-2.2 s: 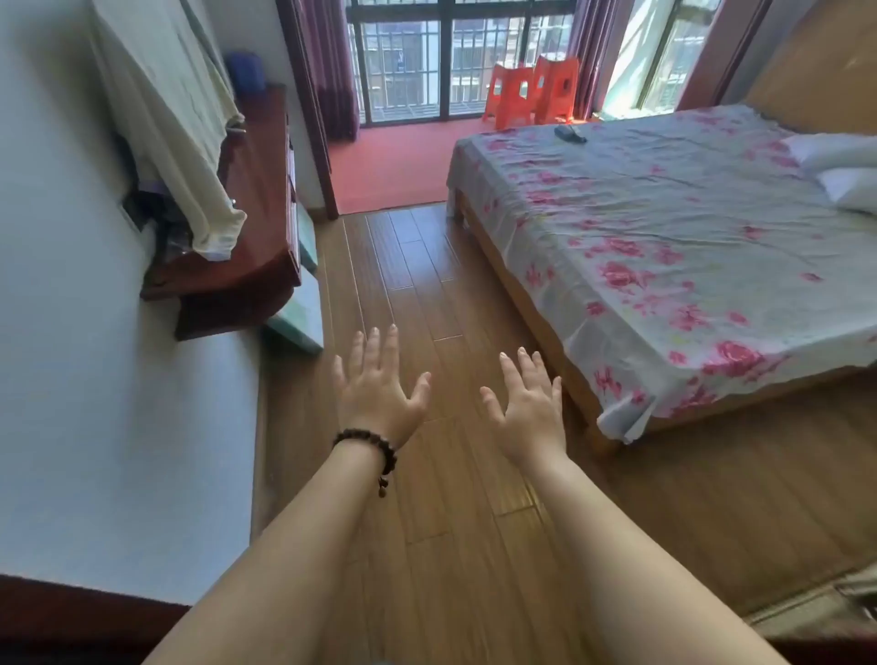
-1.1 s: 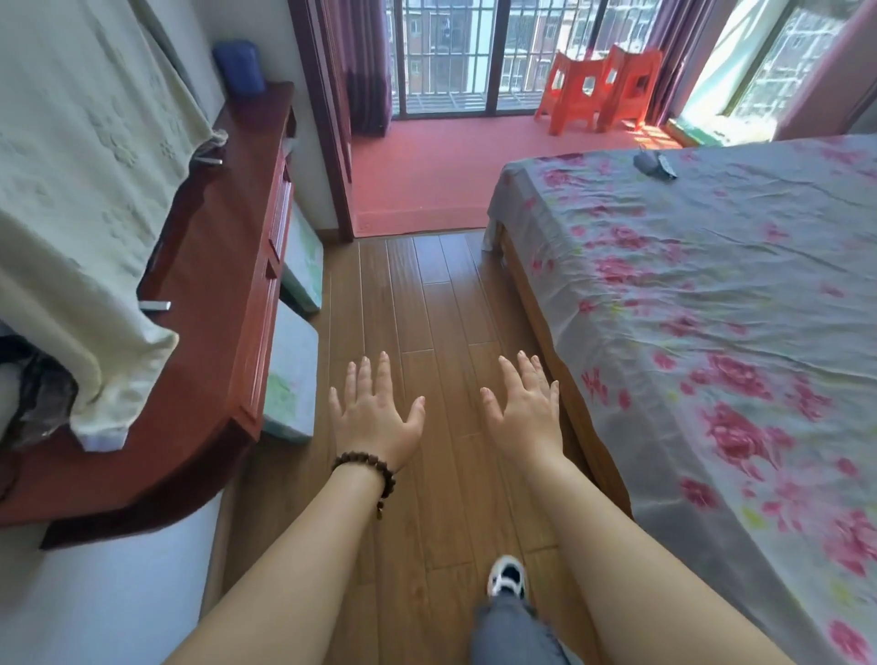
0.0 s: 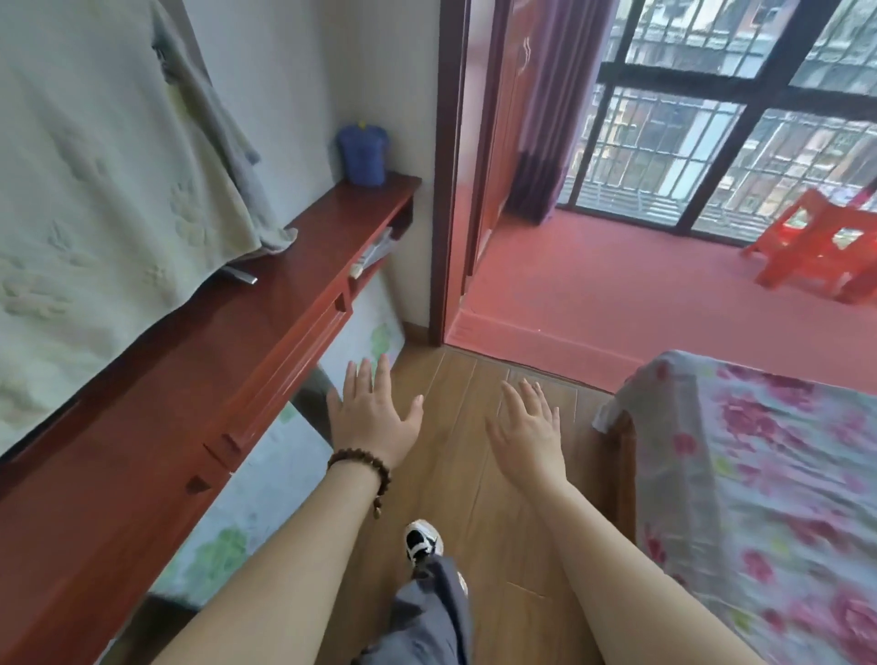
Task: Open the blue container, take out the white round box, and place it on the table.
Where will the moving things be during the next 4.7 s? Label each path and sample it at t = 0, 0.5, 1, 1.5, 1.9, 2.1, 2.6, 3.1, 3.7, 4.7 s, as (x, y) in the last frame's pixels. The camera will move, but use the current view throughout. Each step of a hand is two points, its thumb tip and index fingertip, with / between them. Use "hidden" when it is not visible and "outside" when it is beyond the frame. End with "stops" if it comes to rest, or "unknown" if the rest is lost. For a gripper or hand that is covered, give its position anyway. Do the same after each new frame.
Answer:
blue lid with yellow knob: (362, 133) (362, 133) (362, 133) (362, 133) (362, 133) (367, 131) (358, 123) (350, 201) stops
left hand: (416, 392)/(381, 350) (382, 222)/(351, 200) (369, 168)/(339, 156) (366, 144)/(342, 137) (366, 124)/(351, 121) (370, 125)/(359, 123) (358, 117)/(351, 116) (351, 194)/(343, 195) (362, 134)/(347, 128) (359, 128)/(356, 122)
right hand: (492, 412)/(506, 378) (437, 225)/(444, 211) (408, 161)/(410, 150) (376, 138)/(386, 126) stops

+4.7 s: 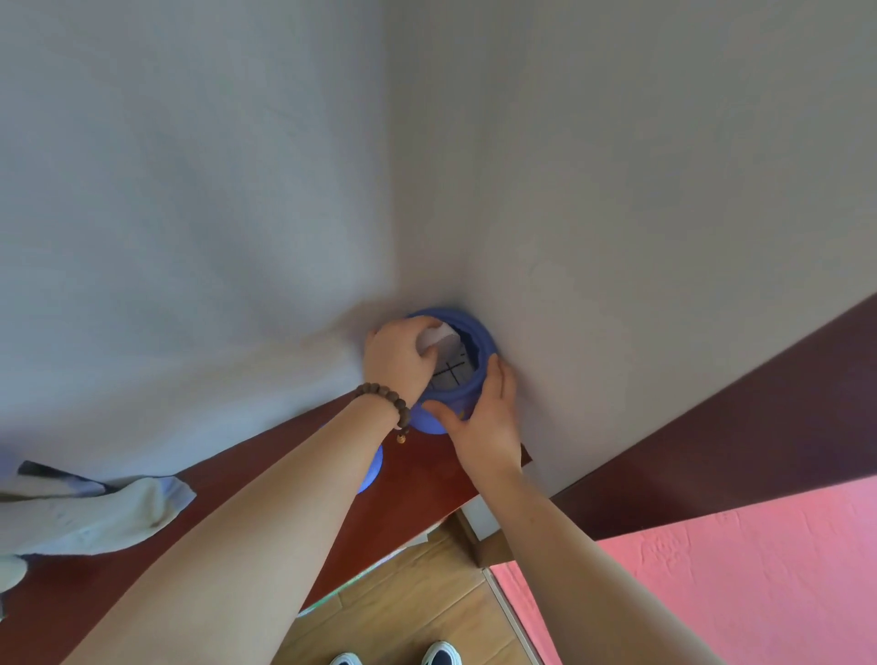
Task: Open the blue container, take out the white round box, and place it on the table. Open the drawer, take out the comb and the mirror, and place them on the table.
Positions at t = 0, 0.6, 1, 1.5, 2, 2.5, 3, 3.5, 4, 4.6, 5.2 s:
blue lid with yellow knob: (367, 468) (367, 468) (367, 468) (367, 468) (345, 457) (349, 410) (444, 354) (449, 351) (442, 350) (442, 350) hidden
white round box: (436, 339) (274, 426) (184, 532) (145, 557) (146, 556) (146, 556) (146, 556) (146, 556) (146, 556) (147, 558) outside
left hand: (431, 342)/(438, 320) (255, 439)/(257, 405) (169, 586)/(184, 546) (200, 599)/(179, 554) (332, 466)/(324, 441) (332, 416)/(330, 403) (433, 345)/(430, 341) (440, 340)/(435, 334) (301, 436)/(279, 405) outside outside
right hand: (431, 396)/(495, 350) (428, 401)/(493, 353) (428, 402)/(491, 355) (428, 402)/(488, 357) (427, 402)/(489, 353) (427, 399)/(491, 354) (424, 400)/(485, 352) (422, 399)/(485, 353) (393, 415)/(429, 363) (123, 610)/(155, 534) outside

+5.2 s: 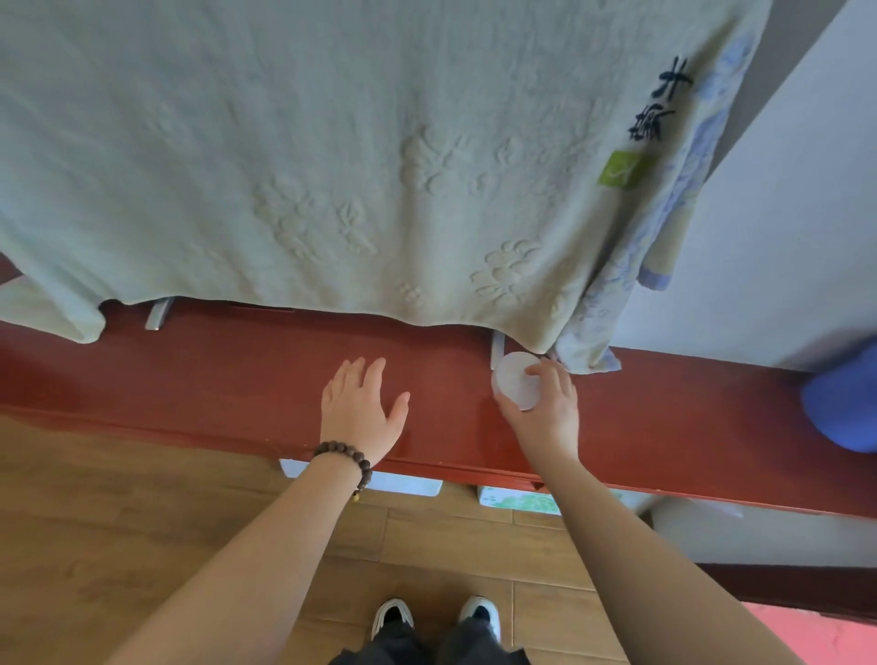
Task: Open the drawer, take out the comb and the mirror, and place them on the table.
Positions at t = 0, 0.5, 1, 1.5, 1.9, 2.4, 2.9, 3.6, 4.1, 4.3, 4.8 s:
white round box: (518, 380) (443, 363) (430, 365) stops
red-fronted wooden drawer: hidden hidden hidden (416, 471) (414, 468) (424, 471) (427, 507) (428, 536) (408, 559) stops
white comb: hidden hidden hidden hidden hidden hidden (338, 589) (338, 589) (338, 589) (338, 589) (351, 566)
left hand: (403, 391)/(379, 360) (374, 384)/(348, 353) (338, 393)/(320, 358) (315, 462)/(312, 438) (347, 459)/(314, 457) (323, 445)/(330, 450) (298, 535)/(319, 522) (298, 656)/(292, 622) (324, 595)/(334, 580) (347, 566)/(357, 533) (324, 550)/(337, 538)
right hand: (497, 391)/(525, 375) (425, 378)/(448, 344) (408, 383)/(445, 342) (452, 483)/(442, 501) (484, 465)/(465, 481) (485, 464)/(457, 465) (485, 555)/(455, 542) (481, 661)/(458, 645) (422, 620)/(419, 622) (444, 576)/(461, 559) (465, 576)/(467, 565)

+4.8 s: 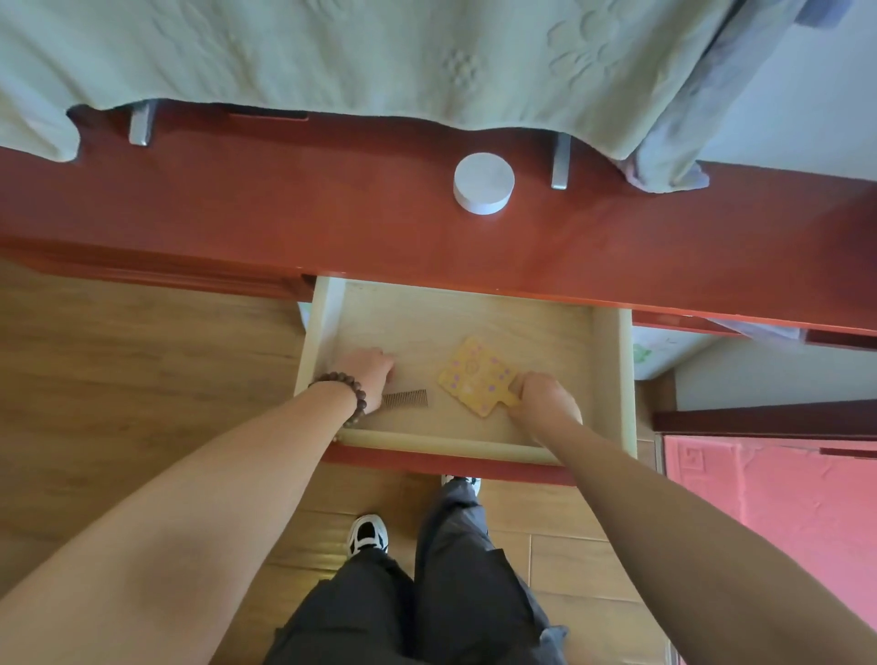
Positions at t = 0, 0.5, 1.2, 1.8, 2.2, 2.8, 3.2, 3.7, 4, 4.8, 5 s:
red-fronted wooden drawer: (469, 384) (469, 384) (469, 384) (469, 384) (469, 384) (469, 384) (469, 384) (469, 386) (469, 374) (471, 326) (472, 318)
white comb: (403, 396) (400, 326) (320, 185) (332, 189) (345, 187) (367, 185) stops
yellow hand mirror: (481, 377) (485, 350) (406, 181) (399, 181) (399, 174) (437, 182) stops
left hand: (372, 386)/(383, 375) (390, 340)/(376, 328) (329, 194)/(305, 186) (329, 228)/(318, 189) (347, 217)/(340, 167) (371, 215)/(360, 162) (397, 368)/(373, 321) (434, 466)/(318, 439) (438, 445)/(327, 419) (439, 329)/(328, 336) (443, 314)/(335, 315)
right hand: (517, 406)/(519, 398) (540, 354)/(525, 355) (416, 211)/(420, 200) (388, 229)/(406, 212) (343, 239)/(391, 208) (387, 241)/(428, 202) (468, 384)/(495, 343) (520, 482)/(613, 460) (523, 450)/(613, 444) (528, 332)/(628, 352) (519, 322)/(611, 343)

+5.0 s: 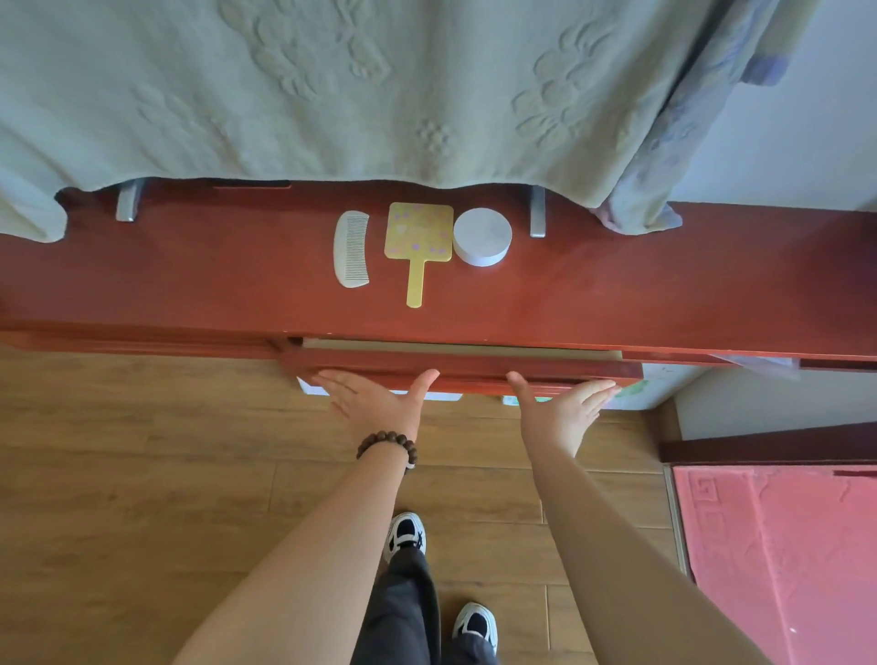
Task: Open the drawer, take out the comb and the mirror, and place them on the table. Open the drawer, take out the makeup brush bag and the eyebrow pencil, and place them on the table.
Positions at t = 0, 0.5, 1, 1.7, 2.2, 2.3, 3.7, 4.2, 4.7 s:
red-fronted wooden drawer: (144, 344) (144, 344) (144, 344) (144, 344) (144, 344) (144, 344) (171, 378) (160, 398) (156, 416)
left hand: (433, 368)/(324, 375) (419, 349)/(327, 342) (360, 431)/(319, 392) (100, 513)/(72, 469) outside outside (12, 408)/(86, 410) outside/(59, 477) outside/(34, 530)
right hand: (510, 370)/(604, 385) (519, 348)/(600, 353) (504, 418)/(524, 388) (244, 495)/(269, 456) (99, 456)/(133, 427) (112, 441)/(147, 416) (250, 408)/(246, 415) (237, 481)/(231, 478) (219, 537)/(220, 527)

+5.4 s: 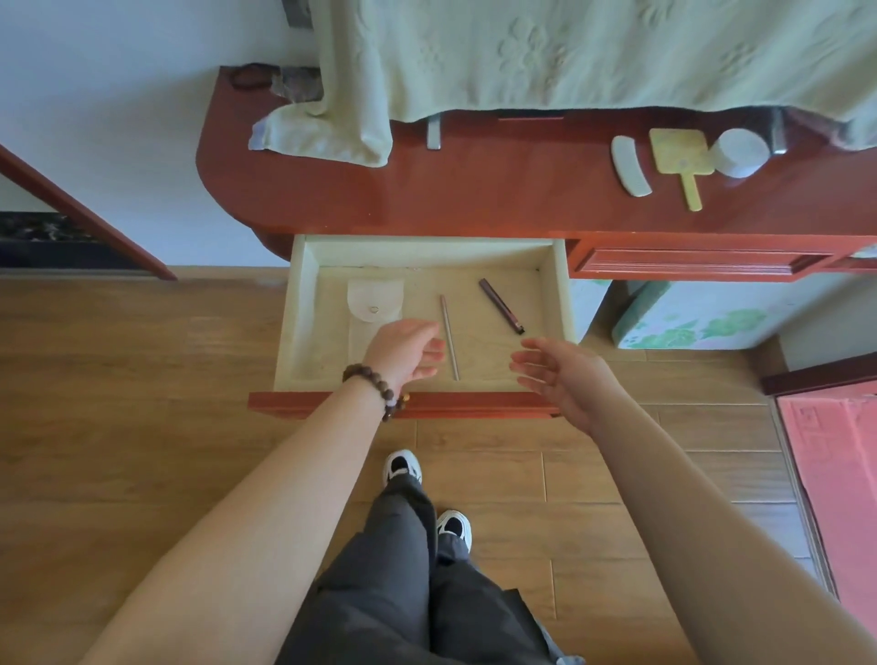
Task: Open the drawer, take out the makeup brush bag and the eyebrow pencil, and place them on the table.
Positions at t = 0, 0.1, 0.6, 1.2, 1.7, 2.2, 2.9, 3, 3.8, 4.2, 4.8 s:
thin pale pink pencil: (449, 337) (449, 337) (449, 341) (472, 305) (513, 202) (529, 186) (530, 169) stops
dark eyebrow pencil: (502, 306) (502, 306) (488, 301) (520, 255) (569, 165) (580, 157) (579, 166) stops
translucent makeup brush bag: (373, 322) (373, 322) (373, 322) (373, 322) (373, 322) (373, 322) (373, 322) (373, 322) (393, 350) (409, 304) (476, 203)
left hand: (437, 328)/(441, 331) (443, 321)/(447, 330) (451, 330)/(442, 327) (471, 280)/(468, 276) (521, 175)/(518, 173) (538, 159)/(529, 162) (424, 218)/(430, 219) (386, 246)/(394, 251) (360, 331)/(352, 322) (366, 277)/(356, 266) (458, 168)/(450, 155)
right hand: (534, 342)/(521, 346) (524, 322)/(513, 326) (491, 321)/(502, 310) (518, 273)/(522, 270) (566, 178)/(572, 180) (576, 169)/(591, 170) (500, 212)/(510, 208) (469, 248)/(477, 243) (386, 334)/(394, 328) (401, 285)/(407, 273) (483, 164)/(490, 155)

